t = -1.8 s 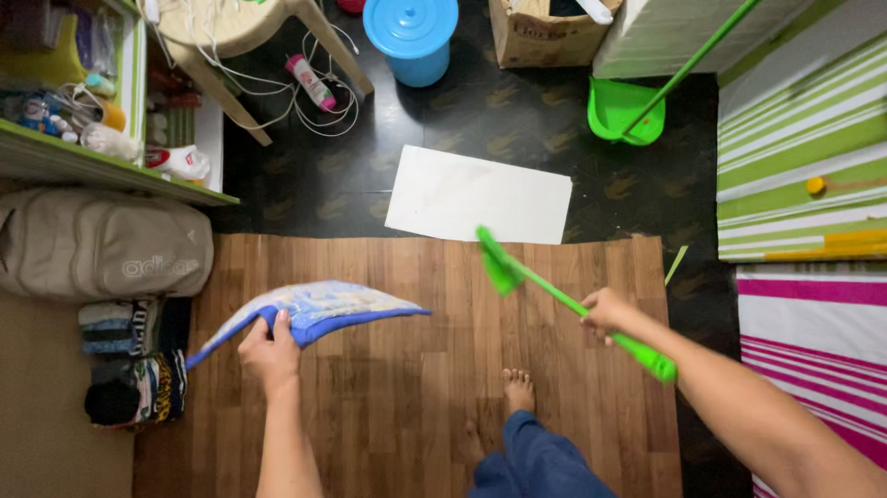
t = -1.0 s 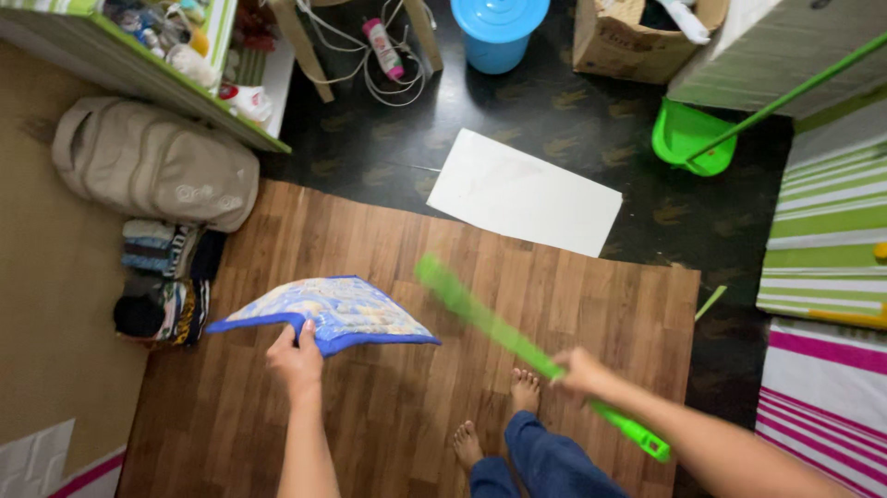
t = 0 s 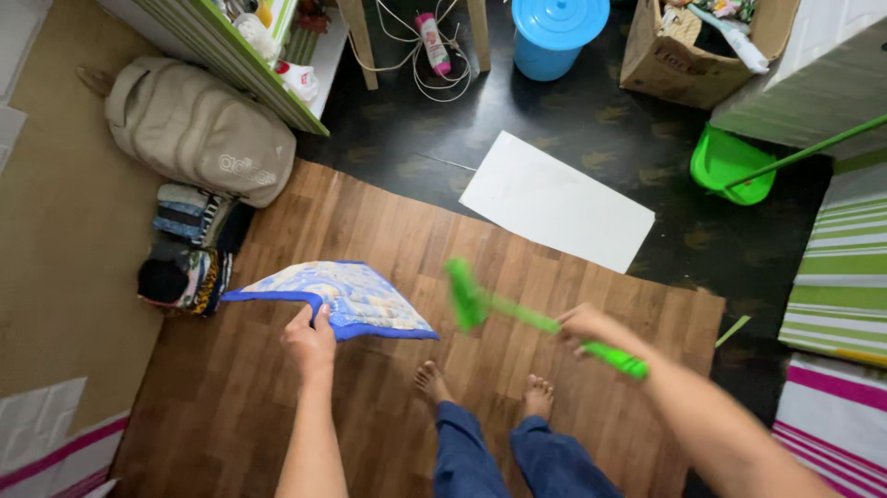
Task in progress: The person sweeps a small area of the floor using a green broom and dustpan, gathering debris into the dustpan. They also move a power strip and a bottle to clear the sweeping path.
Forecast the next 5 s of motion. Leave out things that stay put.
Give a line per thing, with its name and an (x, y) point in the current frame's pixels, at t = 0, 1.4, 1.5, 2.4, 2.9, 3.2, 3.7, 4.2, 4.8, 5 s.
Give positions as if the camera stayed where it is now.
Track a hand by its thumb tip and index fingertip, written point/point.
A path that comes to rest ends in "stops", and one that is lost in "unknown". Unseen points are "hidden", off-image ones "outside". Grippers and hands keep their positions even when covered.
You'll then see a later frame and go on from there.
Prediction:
green broom: (529, 317) (406, 244) (456, 237) (570, 366) (619, 383) (648, 406) (641, 450) outside outside outside
blue-edged quilted mat: (335, 297) (251, 301) (257, 300) (426, 297) (477, 305) (525, 312) (615, 299) (616, 333) (614, 391) (633, 403)
left hand: (327, 304)/(318, 301) (245, 306)/(240, 301) (255, 308)/(251, 303) (402, 293)/(397, 292) (466, 291)/(462, 301) (512, 293)/(507, 293) (589, 283)/(579, 289) (596, 333)/(589, 330) (600, 394)/(591, 387) (622, 424)/(615, 416)
right hand: (563, 337)/(553, 332) (427, 267)/(425, 271) (479, 258)/(476, 261) (595, 408)/(593, 388) (639, 430)/(634, 406) (654, 445)/(648, 426) outside/(648, 484) outside outside outside

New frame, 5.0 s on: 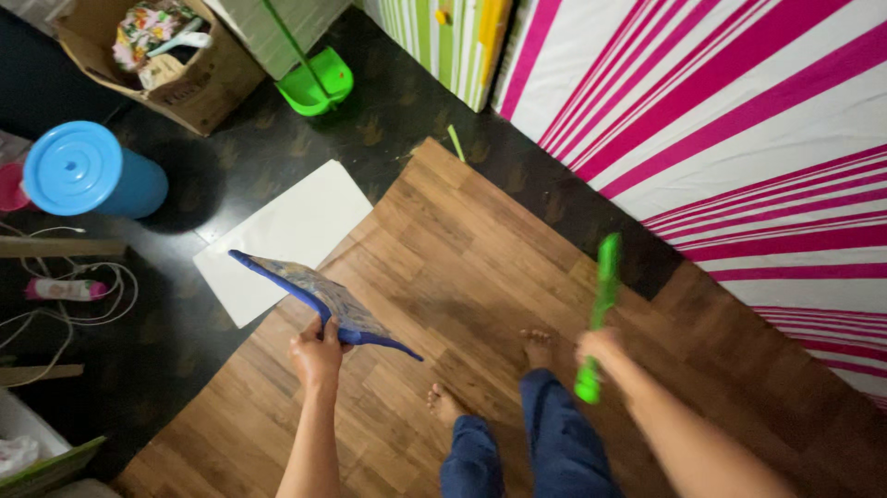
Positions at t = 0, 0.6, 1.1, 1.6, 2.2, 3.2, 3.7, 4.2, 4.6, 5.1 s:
green broom: (599, 315) (666, 292) (550, 235) (602, 201) (546, 209) (434, 202) (447, 185) (417, 189) (344, 193) (257, 243)
blue-edged quilted mat: (322, 300) (423, 264) (418, 244) (384, 237) (337, 235) (317, 266) (391, 288) (423, 301) stops
left hand: (334, 318)/(335, 317) (406, 280)/(401, 278) (415, 266)/(409, 261) (380, 254)/(376, 251) (334, 255)/(335, 254) (332, 275)/(329, 274) (368, 370)/(339, 360) (339, 349)/(310, 333) (282, 376)/(267, 353) (200, 390)/(182, 374)
right hand: (551, 336)/(549, 345) (632, 331)/(634, 307) (579, 268)/(570, 253) (557, 224)/(558, 216) (516, 236)/(526, 221) (443, 214)/(447, 219) (456, 197)/(459, 198) (414, 214)/(413, 212) (358, 222)/(356, 225) (277, 260)/(278, 272)

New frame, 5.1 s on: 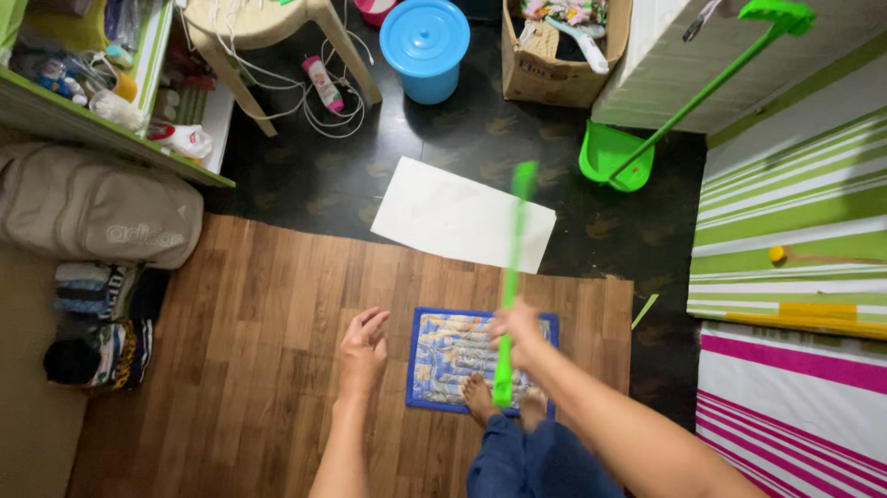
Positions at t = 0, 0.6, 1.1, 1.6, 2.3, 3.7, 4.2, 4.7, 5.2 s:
green broom: (511, 281) (471, 266) (456, 219) (415, 161) (491, 186) (655, 255) (663, 268) (658, 282) (582, 267)
green long-handled dustpan: (617, 156) (617, 156) (617, 156) (617, 156) (617, 156) (706, 84) (723, 103) (667, 90) (571, 52)
left hand: (379, 336)/(385, 314) (357, 305)/(357, 283) (352, 251)/(354, 229) (345, 193)/(353, 176) (378, 182)/(390, 171) (735, 104)/(738, 46) (739, 88)/(720, 88) (636, 7)/(645, 2) outside
right hand: (506, 305)/(499, 316) (486, 282)/(488, 289) (466, 230)/(468, 235) (435, 179)/(437, 185) (512, 207)/(510, 212) (649, 282)/(652, 281) (662, 291)/(660, 291) (647, 298)/(645, 301) (564, 280)/(568, 282)

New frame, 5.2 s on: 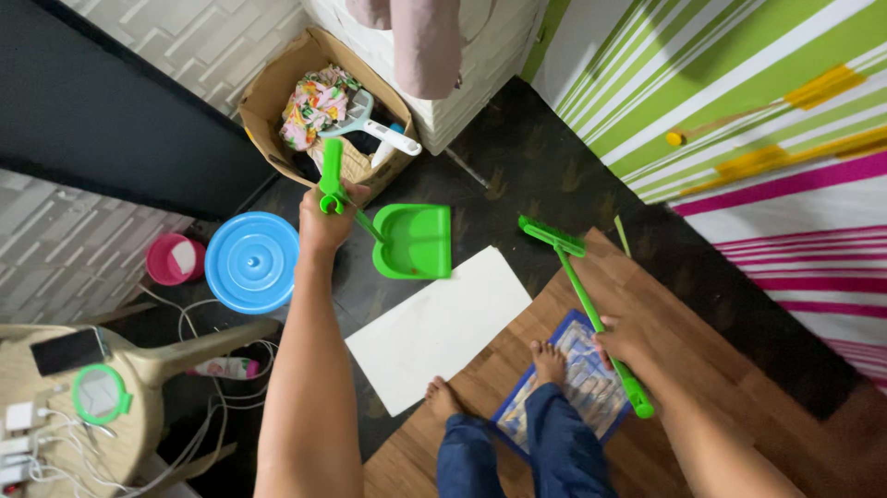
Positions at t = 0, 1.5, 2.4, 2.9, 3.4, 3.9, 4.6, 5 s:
green broom: (588, 307) (509, 339) (549, 336) (463, 347) (443, 341) (451, 334) (509, 351) (494, 342)
green long-handled dustpan: (412, 241) (414, 248) (408, 250) (410, 253) (405, 254) (406, 252) (406, 253) (400, 258)
left hand: (356, 197)/(358, 194) (398, 200)/(386, 189) (408, 200)/(393, 185) (413, 206)/(397, 193) (400, 212)/(386, 201) (398, 214)/(384, 203) (391, 220)/(377, 209) (390, 224)/(377, 212)
right hand: (592, 335)/(594, 329) (511, 364)/(517, 363) (541, 362)/(543, 367) (456, 361)/(460, 365) (445, 343)/(450, 347) (453, 344)/(460, 351) (501, 381)/(501, 380) (501, 371)/(501, 369)

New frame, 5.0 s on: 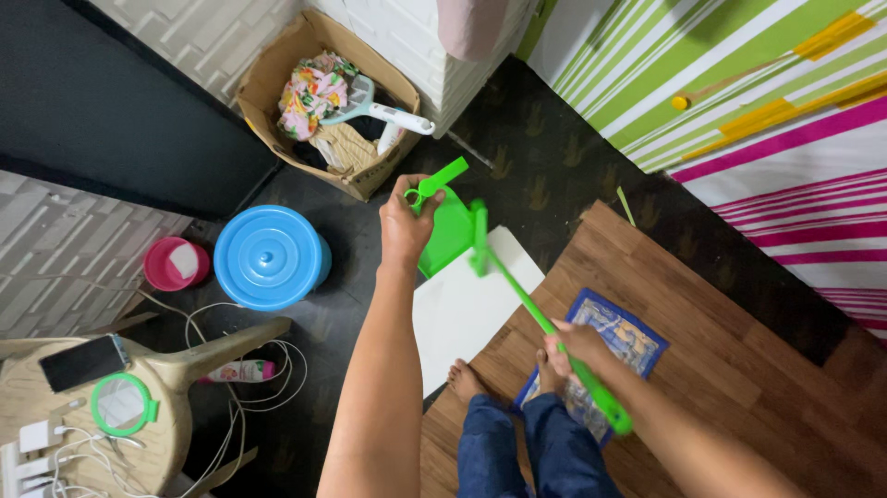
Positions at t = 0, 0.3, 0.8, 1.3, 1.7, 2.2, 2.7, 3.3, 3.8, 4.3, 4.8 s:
green broom: (535, 311) (522, 324) (463, 396) (563, 313) (559, 293) (565, 292) (560, 292) (580, 280) (560, 280) (499, 307) (389, 381)
green long-handled dustpan: (443, 230) (448, 226) (447, 222) (453, 224) (454, 225) (453, 228) (454, 223) (449, 219) (441, 214) (430, 213) (430, 213)
left hand: (443, 191)/(427, 180) (441, 194)/(427, 180) (440, 197)/(424, 182) (461, 182)/(446, 167) (462, 177)/(448, 165) (462, 176)/(447, 164) (463, 169)/(447, 160) (430, 134)/(414, 123) (420, 125)/(390, 107) (444, 273)/(434, 251) (409, 367)/(386, 353)
right hand: (545, 339)/(545, 337) (524, 339)/(523, 337) (490, 410)/(491, 408) (609, 321)/(586, 310) (590, 308)/(588, 309) (606, 312)/(605, 312) (597, 307)/(592, 307) (624, 301)/(607, 288) (599, 297)/(581, 290) (496, 312)/(506, 322) (365, 380)/(390, 403)

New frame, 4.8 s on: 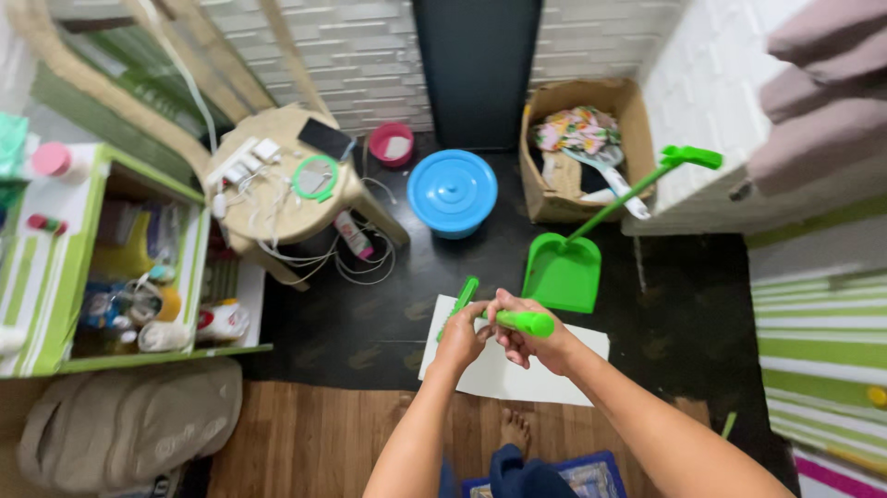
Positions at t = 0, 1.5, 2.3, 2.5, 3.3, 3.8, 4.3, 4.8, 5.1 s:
green broom: (488, 315) (414, 232) (428, 243) (432, 240) (454, 241) (464, 244) (440, 257) (419, 265) (419, 265)
coiled white cable: (366, 255) (366, 255) (366, 255) (366, 255) (384, 274) (394, 254) (382, 263) (376, 238) (377, 242)
left hand: (492, 328)/(490, 304) (381, 286)/(378, 283) (392, 297)/(392, 267) (391, 299)/(390, 267) (401, 291)/(398, 287) (392, 260)/(392, 258) (384, 257)/(385, 253) (364, 268)/(357, 248) (314, 259)/(310, 250)
right hand: (501, 291)/(492, 321) (394, 284)/(403, 283) (426, 253)/(427, 256) (431, 250)/(432, 251) (452, 245)/(454, 247) (459, 256)/(472, 242) (432, 254)/(444, 238) (404, 223)/(401, 223) (409, 221)/(409, 215)

